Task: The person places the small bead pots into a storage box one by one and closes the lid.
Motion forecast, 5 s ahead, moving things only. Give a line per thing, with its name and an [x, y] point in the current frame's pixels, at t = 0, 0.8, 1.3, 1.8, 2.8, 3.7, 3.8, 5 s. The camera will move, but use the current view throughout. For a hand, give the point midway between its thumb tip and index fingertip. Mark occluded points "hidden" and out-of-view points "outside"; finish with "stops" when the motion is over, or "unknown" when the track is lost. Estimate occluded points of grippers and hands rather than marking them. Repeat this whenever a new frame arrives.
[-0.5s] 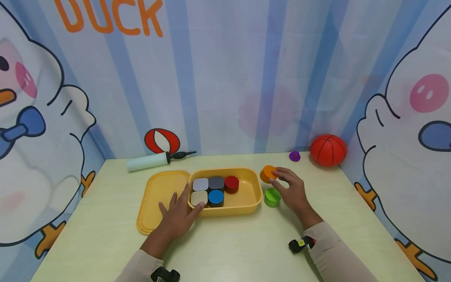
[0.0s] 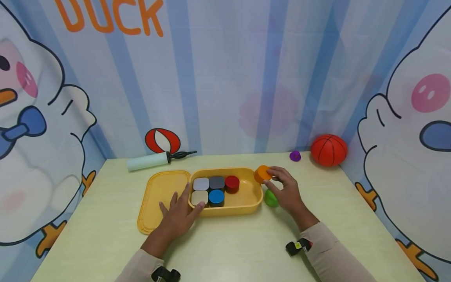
orange bead pot: [263, 175] [250, 179] [241, 187] [237, 189] [235, 197] stops
right hand: [262, 174] [249, 179] [243, 184] [239, 186] [237, 193] [238, 188] [239, 186] [263, 185]

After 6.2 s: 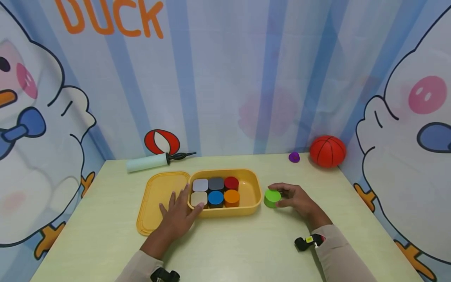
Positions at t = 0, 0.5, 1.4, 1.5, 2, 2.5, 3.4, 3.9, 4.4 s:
green bead pot: [272, 198] [272, 197] [272, 198] [272, 197] [273, 194] [274, 188] [271, 176] [264, 175] [254, 177]
right hand: [268, 192] [268, 192] [268, 192] [268, 191] [270, 188] [270, 184] [268, 174] [260, 174] [252, 176]

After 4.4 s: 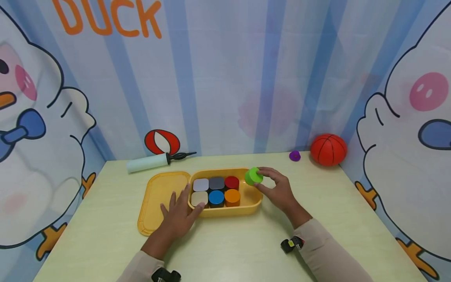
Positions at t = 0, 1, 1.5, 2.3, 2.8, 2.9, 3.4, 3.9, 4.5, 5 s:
green bead pot: [254, 176] [247, 185] [247, 188] stops
right hand: [253, 175] [246, 181] [245, 186] [244, 189] [243, 184] [242, 183] [234, 176] [214, 185] [190, 204] [179, 221]

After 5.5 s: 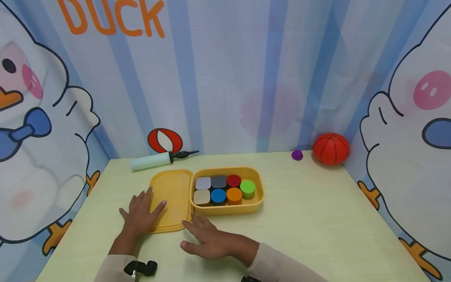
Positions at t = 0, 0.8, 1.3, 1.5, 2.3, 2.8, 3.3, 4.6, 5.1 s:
yellow box lid: [169, 199] [169, 200] [168, 198] [166, 195] [159, 186] [174, 186] [184, 181] [200, 173] [207, 172]
left hand: [163, 191] [163, 192] [159, 189] [156, 187] [147, 179] [161, 175] [168, 176] [176, 173] [177, 175]
right hand: [184, 223] [185, 224] [183, 224] [182, 223] [181, 213] [193, 200] [202, 194] [234, 162] [240, 161]

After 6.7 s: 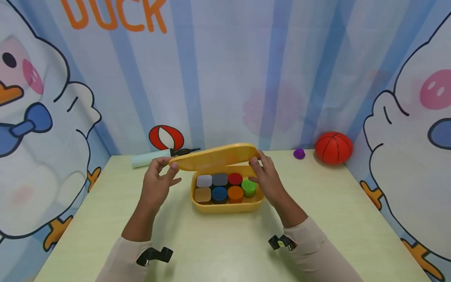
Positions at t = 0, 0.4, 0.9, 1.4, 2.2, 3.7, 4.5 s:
yellow box lid: [214, 157] [216, 163] [220, 171] [226, 178] [228, 183] stops
left hand: [179, 159] [185, 163] [190, 172] [197, 180] [200, 188] [200, 190] [198, 182]
right hand: [250, 152] [253, 155] [249, 167] [253, 175] unknown

